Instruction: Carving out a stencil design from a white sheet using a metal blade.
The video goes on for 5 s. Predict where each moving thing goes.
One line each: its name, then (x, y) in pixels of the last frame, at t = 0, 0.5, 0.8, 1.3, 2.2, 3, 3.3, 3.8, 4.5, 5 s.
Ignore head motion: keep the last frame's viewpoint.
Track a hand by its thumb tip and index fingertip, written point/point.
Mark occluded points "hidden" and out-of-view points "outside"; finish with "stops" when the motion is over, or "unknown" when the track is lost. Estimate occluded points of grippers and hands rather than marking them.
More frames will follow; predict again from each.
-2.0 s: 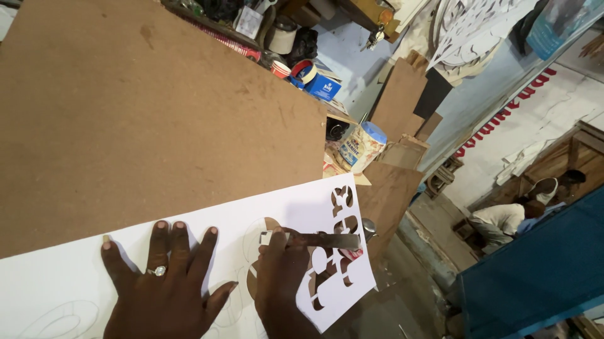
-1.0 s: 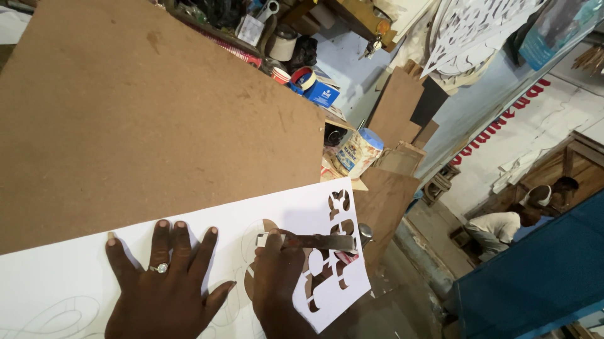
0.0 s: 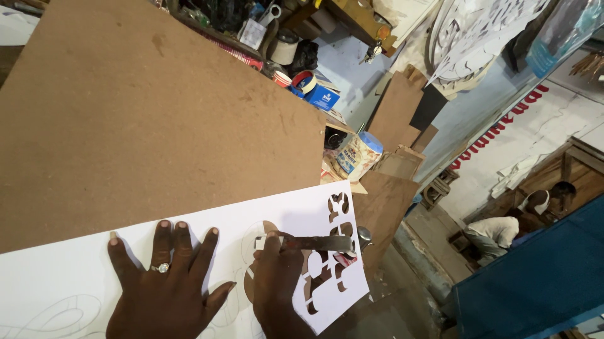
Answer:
long flat metal blade: (304, 243) (303, 243) (303, 242) (302, 242) (298, 241) (294, 241) (292, 240) (289, 242) (289, 241) (301, 233)
right hand: (272, 235)/(265, 229) (272, 235)/(266, 229) (270, 235)/(265, 229) (269, 236)/(266, 233) (265, 241)/(264, 226) (259, 247)/(257, 247) (257, 246)/(254, 250) (254, 250)/(252, 256) (257, 251)/(255, 253) (273, 224)/(266, 224)

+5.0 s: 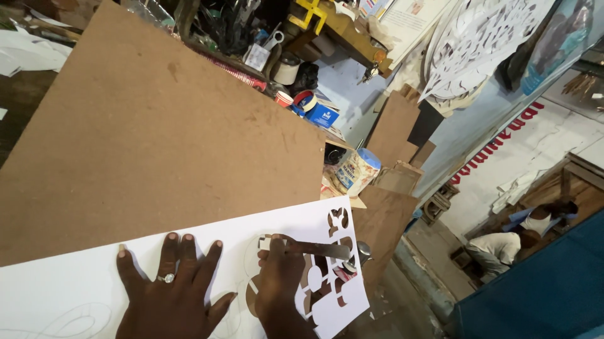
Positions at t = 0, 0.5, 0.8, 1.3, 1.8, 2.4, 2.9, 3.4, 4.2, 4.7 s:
long flat metal blade: (305, 248) (305, 247) (306, 245) (305, 242) (303, 241) (301, 240) (296, 240) (292, 240) (287, 240) (284, 242)
right hand: (277, 239)/(270, 239) (277, 238)/(271, 237) (277, 237)/(271, 236) (277, 236)/(270, 236) (273, 236)/(265, 238) (270, 236)/(265, 240) (266, 240)/(263, 240) (261, 242)/(259, 244) (254, 249)/(251, 252) (252, 254)/(251, 256)

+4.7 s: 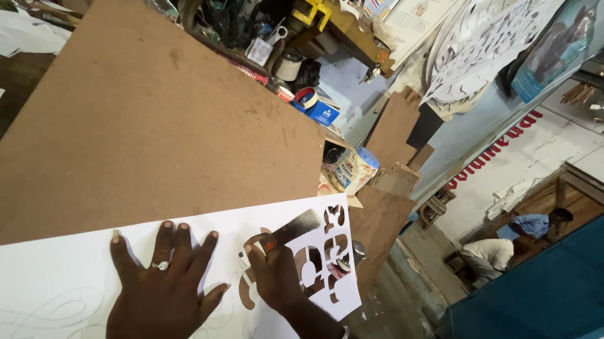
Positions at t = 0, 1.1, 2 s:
long flat metal blade: (281, 236) (273, 248) (301, 234)
right hand: (249, 247)/(248, 249) (248, 263)/(248, 267) (272, 227)/(269, 225)

